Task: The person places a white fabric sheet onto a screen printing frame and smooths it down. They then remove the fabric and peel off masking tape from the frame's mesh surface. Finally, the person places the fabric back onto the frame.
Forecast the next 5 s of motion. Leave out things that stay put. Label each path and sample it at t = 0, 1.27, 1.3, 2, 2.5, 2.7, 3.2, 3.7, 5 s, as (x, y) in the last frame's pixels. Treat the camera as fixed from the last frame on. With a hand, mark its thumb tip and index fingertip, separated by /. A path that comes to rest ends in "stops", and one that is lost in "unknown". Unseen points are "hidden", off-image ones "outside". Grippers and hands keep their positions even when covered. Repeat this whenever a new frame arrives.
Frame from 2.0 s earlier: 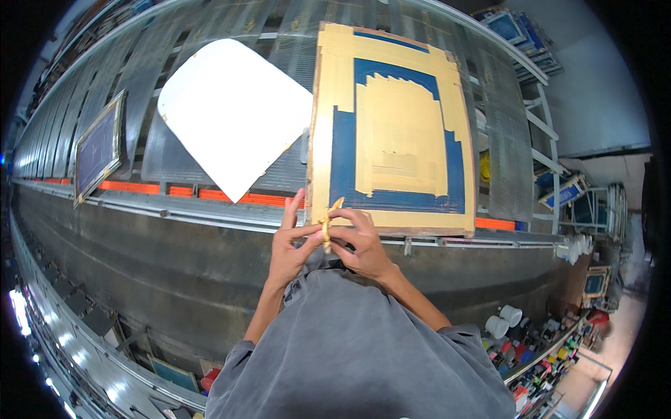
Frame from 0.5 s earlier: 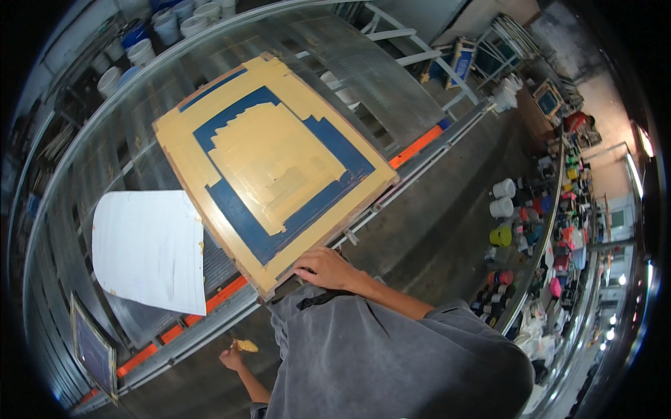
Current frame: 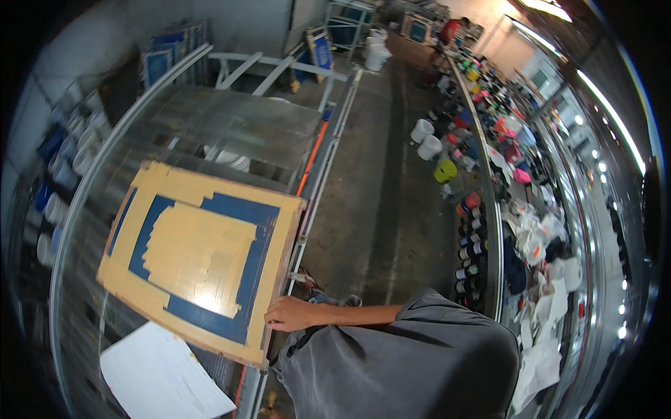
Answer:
crumpled yellow masking tape: (272, 399) (289, 405) (290, 405) hidden hidden hidden hidden hidden hidden
large screen printing frame with blue mesh: (197, 257) (197, 257) (197, 257) (197, 257) (199, 260) (199, 265) (179, 115) (247, 127) (214, 193)
left hand: (265, 392)/(273, 396) (274, 403)/(284, 407) (275, 403)/(285, 407) (282, 393)/(293, 398) (229, 353)/(244, 352) (217, 360)/(236, 365) (178, 243)/(190, 213) (242, 226)/(253, 234) (226, 272)/(220, 281)
right hand: (272, 327)/(273, 324) (281, 323)/(283, 320) (281, 323)/(283, 320) (281, 320)/(281, 316) (287, 324)/(262, 307) (285, 326)/(246, 313) (225, 151)/(219, 131) (368, 75)/(343, 74) (264, 117)/(268, 125)

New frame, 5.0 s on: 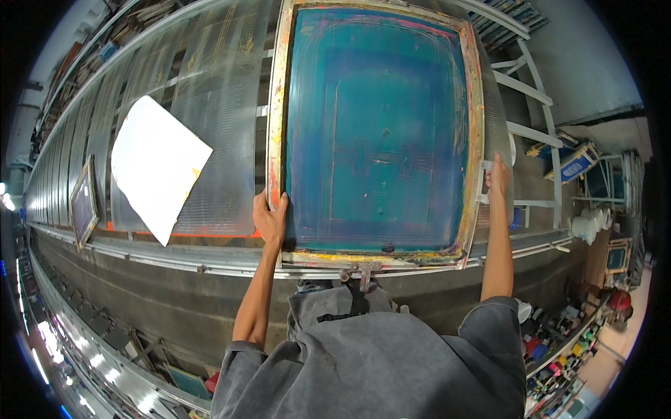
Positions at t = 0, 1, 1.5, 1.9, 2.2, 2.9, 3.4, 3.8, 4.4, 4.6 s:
large screen printing frame with blue mesh: (380, 126) (362, 146) (363, 157) (359, 158) (359, 155) (361, 158) (358, 156) (360, 144) (361, 169) (361, 169)
left hand: (284, 195)/(272, 190) (280, 202)/(263, 195) (288, 204)/(256, 190) (290, 210)/(254, 191) (290, 212)/(251, 203) (288, 210)/(251, 203) (282, 212)/(250, 204) (275, 211)/(253, 206) (160, 236)/(160, 246) (163, 233)/(165, 243)
right hand: (495, 153)/(487, 161) (473, 148)/(474, 157) (462, 148)/(467, 155) (448, 202)/(475, 197) (442, 220)/(464, 217) (442, 223)/(463, 217) (442, 225)/(464, 215) (443, 218)/(464, 214) (468, 225)/(474, 222) (460, 234)/(462, 232)

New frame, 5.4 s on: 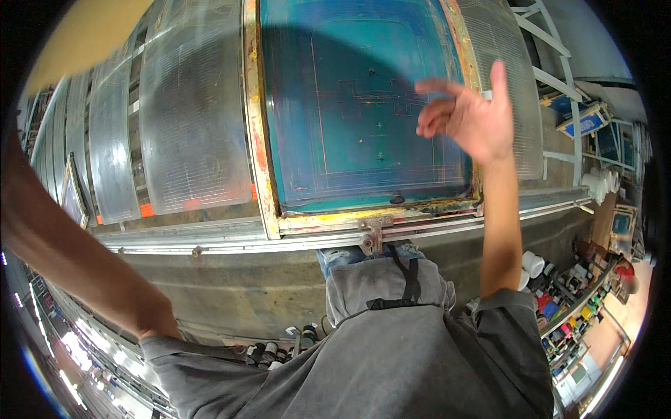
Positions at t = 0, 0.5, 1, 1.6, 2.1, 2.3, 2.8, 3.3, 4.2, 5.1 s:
white sheet with rounded corners: (84, 31) (374, 76) (369, 102) (372, 105) (371, 107) (370, 107) (369, 104) (367, 107) (373, 94) (373, 94)
left hand: (46, 130)/(55, 107) (300, 168)/(300, 157) (293, 177)/(285, 179) (291, 173)/(282, 173) (292, 175)/(283, 174) (292, 174)/(284, 175) (292, 175)/(284, 176) (289, 175)/(281, 176) (304, 197)/(261, 184) (296, 187)/(261, 184)
right hand: (492, 68)/(431, 91) (490, 124)/(486, 115) (462, 162)/(468, 161) (455, 163)/(462, 166) (454, 163)/(462, 167) (455, 164)/(463, 168) (458, 173)/(481, 162) (455, 175)/(480, 163) (463, 173)/(485, 161) (465, 171)/(488, 162)

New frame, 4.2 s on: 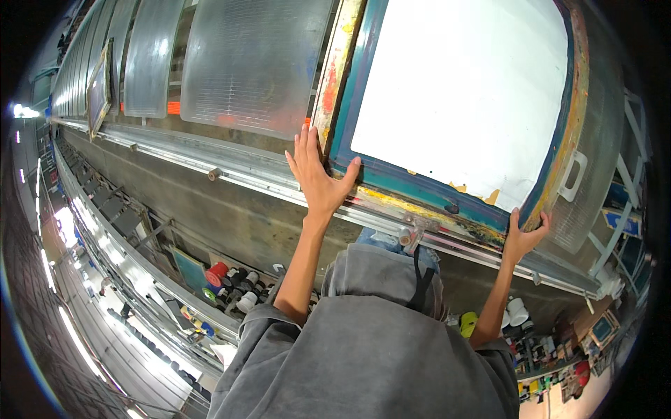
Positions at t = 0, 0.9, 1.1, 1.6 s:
left hand: (356, 160)/(313, 128) (352, 146)/(313, 129) (352, 147)/(313, 128) (342, 144)/(306, 128)

